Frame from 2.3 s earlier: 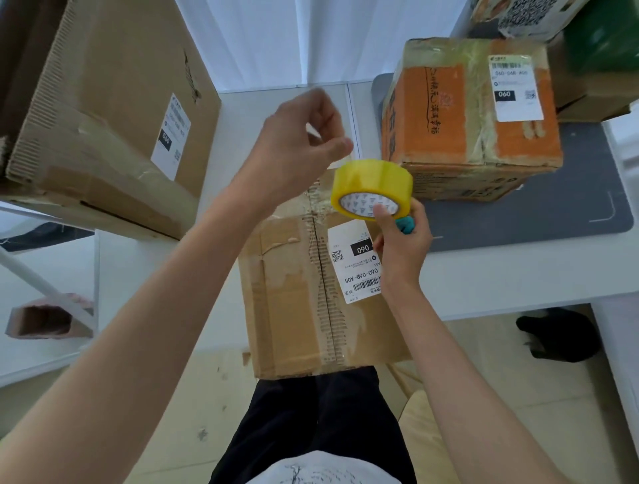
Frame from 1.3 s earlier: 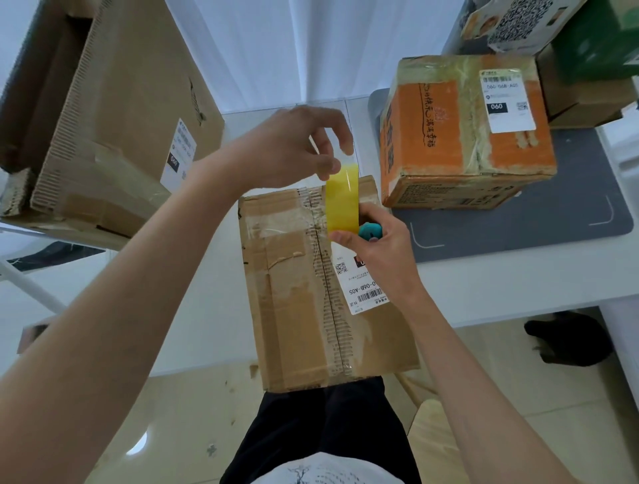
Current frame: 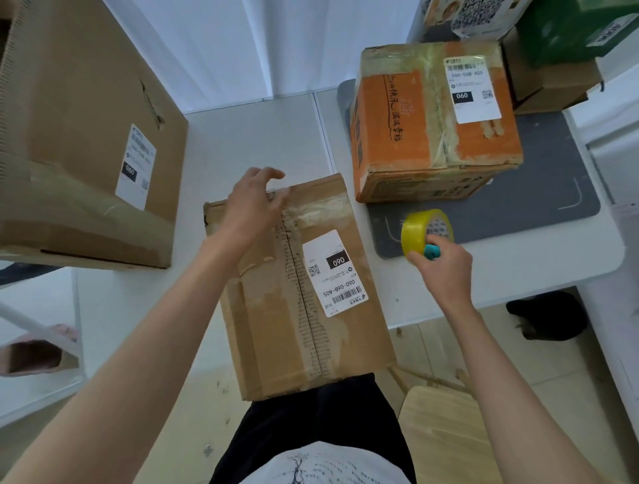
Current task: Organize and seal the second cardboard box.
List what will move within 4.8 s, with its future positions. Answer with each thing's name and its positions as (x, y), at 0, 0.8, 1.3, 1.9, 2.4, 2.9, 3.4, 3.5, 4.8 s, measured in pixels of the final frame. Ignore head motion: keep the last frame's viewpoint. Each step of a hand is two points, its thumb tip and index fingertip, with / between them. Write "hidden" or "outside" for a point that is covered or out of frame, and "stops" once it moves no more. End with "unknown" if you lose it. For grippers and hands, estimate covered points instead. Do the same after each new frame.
small teal cutter: (431, 250) (323, 178) (296, 168) (290, 168) (292, 171) stops
left hand: (285, 191)/(283, 174) (275, 179)/(274, 182) (277, 179)/(276, 180) (279, 188)/(278, 190) (278, 183)/(275, 186) (278, 186)/(276, 186) (279, 188)/(275, 190) (279, 189)/(276, 192) (279, 188)/(276, 184)
right hand: (410, 251)/(416, 247) (310, 179)/(307, 171) (278, 176)/(290, 171) (284, 186)/(292, 183) (283, 188)/(291, 180) (274, 191)/(280, 186) (278, 195)/(285, 185) (279, 195)/(285, 184) (283, 187)/(284, 182)

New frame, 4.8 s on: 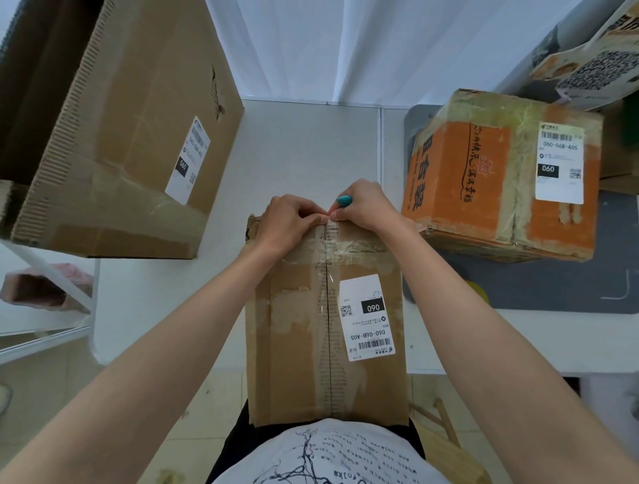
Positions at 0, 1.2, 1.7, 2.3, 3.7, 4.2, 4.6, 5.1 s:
taped brown cardboard box: (326, 319) (328, 320) (323, 315) (327, 313) (326, 334) (298, 346) (281, 348) (292, 345)
small teal cutter: (344, 201) (401, 246) hidden hidden hidden (388, 276) stops
left hand: (329, 216)/(326, 209) (314, 225)/(274, 186) (261, 226)/(246, 223) (263, 227)/(248, 227) (269, 230)/(265, 228) (264, 199)/(290, 215) (232, 194)/(276, 207) (272, 234)/(279, 210)
right hand: (331, 213)/(333, 206) (373, 233)/(389, 231) (397, 231)/(389, 243) (432, 263)/(421, 259) (390, 230)/(376, 204) (285, 216)/(290, 195) (240, 206)/(254, 190) (289, 205)/(306, 174)

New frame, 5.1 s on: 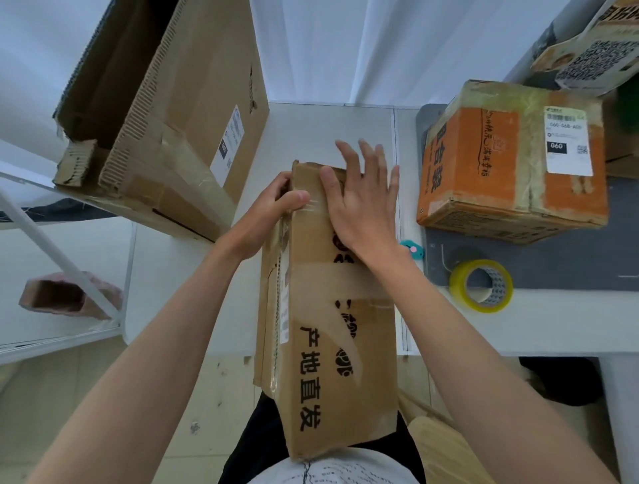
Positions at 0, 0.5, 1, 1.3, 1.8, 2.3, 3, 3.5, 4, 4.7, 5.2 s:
taped brown cardboard box: (329, 304) (332, 304) (339, 296) (350, 290) (308, 279) (306, 281) (321, 280) (320, 278) (312, 277) (329, 275) (301, 280)
left hand: (313, 193)/(314, 181) (315, 186)/(316, 178) (324, 171)/(333, 177) (313, 178)/(338, 191) (307, 169)/(286, 152) (298, 166)/(278, 158) (294, 169)/(287, 186) (303, 185)/(276, 190) (291, 179)/(271, 188) (340, 167)/(307, 134) (277, 187)/(280, 183)
right hand: (327, 168)/(340, 145) (376, 174)/(363, 186) (418, 179)/(390, 184) (408, 152)/(390, 157) (322, 152)/(318, 156) (374, 177)/(375, 183) (393, 195)/(398, 208) (408, 199)/(394, 206) (392, 207)/(382, 210) (333, 133)/(366, 149) (352, 149)/(346, 149)

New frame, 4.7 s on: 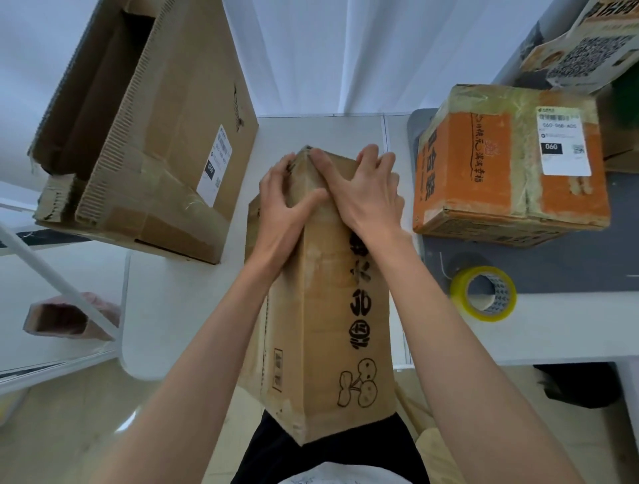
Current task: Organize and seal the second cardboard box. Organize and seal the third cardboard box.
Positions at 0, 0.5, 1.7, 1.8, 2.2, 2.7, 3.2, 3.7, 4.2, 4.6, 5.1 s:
taped brown cardboard box: (321, 294) (292, 301) (291, 299) (292, 295) (337, 264) (335, 268) (346, 215) (354, 175) (357, 157) (366, 155) (366, 155)
tall open cardboard box: (148, 135) (148, 135) (148, 135) (148, 135) (148, 135) (148, 135) (148, 135) (148, 135) (148, 135) (148, 135) (157, 149)
left hand: (325, 186)/(292, 151) (263, 208)/(269, 201) (300, 189)/(250, 168) (292, 183)/(249, 165) (283, 220)/(256, 204) (283, 298)/(272, 308) (299, 246)/(282, 261) (311, 220)/(293, 228) (310, 229)/(292, 214) (225, 184)/(226, 173) (71, 192)/(91, 166)
right hand: (317, 151)/(353, 163) (339, 164)/(332, 165) (347, 244)/(333, 269) (356, 242)/(344, 261) (403, 222)/(404, 229) (387, 299)/(398, 314) (389, 260)/(399, 275) (394, 239)/(404, 246) (385, 234)/(386, 238) (278, 209)/(273, 213) (91, 208)/(154, 165)

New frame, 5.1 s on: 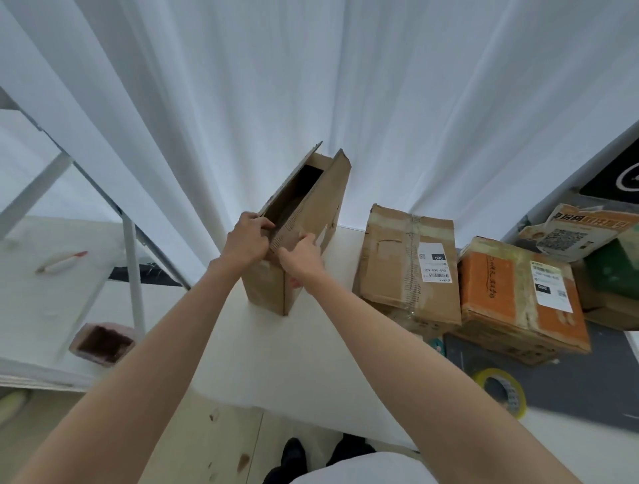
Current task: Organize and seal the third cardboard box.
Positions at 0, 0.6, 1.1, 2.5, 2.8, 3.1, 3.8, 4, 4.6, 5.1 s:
yellow tape roll: (500, 392) (500, 392) (500, 392) (500, 392) (500, 392) (498, 396) (498, 371) (514, 358) (516, 342) (539, 368)
tall open cardboard box: (295, 228) (303, 247) (338, 285) (367, 332) (368, 331) (366, 330) stops
left hand: (264, 237)/(274, 227) (276, 254)/(285, 242) (347, 312)/(367, 305) (472, 365)/(459, 342) (511, 341)/(470, 326) (517, 329)/(470, 325) (509, 318)/(494, 327) (515, 317)/(519, 318) (534, 316)/(525, 309) (548, 320)/(546, 322)
right hand: (273, 247)/(302, 235) (322, 276)/(328, 256) (406, 299)/(397, 298) (498, 299)/(491, 306) (501, 369)/(495, 376) (494, 406)/(497, 408) (510, 382)/(504, 377) (531, 376)/(524, 361) (521, 380)/(528, 365) (555, 377)/(559, 381)

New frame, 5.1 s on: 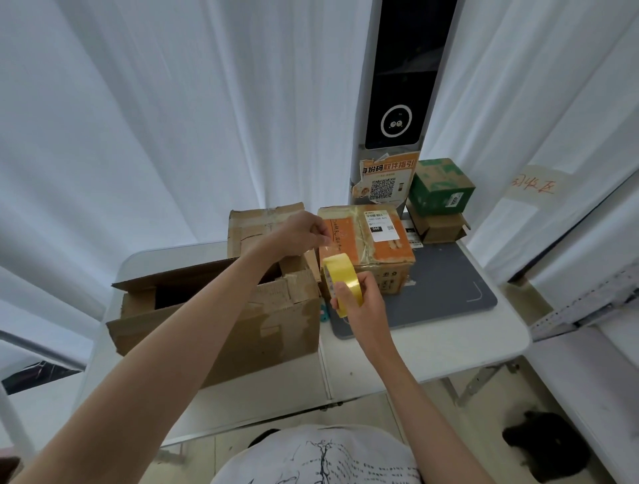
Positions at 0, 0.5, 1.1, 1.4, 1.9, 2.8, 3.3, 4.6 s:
yellow tape roll: (341, 282) (347, 305) (352, 303) (351, 297) (343, 251) (325, 221) (325, 221) (338, 266)
small teal cutter: (323, 312) (323, 312) (323, 312) (323, 312) (323, 312) (342, 275) (358, 242) (343, 260)
left hand: (328, 242)/(328, 244) (346, 257)/(341, 229) (346, 263)/(355, 215) (348, 251)/(361, 224) (344, 235)/(352, 212) (326, 212)/(328, 185) (326, 206)/(316, 186) (330, 221)/(341, 176)
right hand: (337, 281)/(343, 283) (342, 287)/(346, 295) (348, 293)/(352, 297) (358, 288)/(354, 298) (349, 310)/(342, 310) (327, 330)/(320, 319) (355, 239)/(344, 233) (335, 255)/(326, 252)

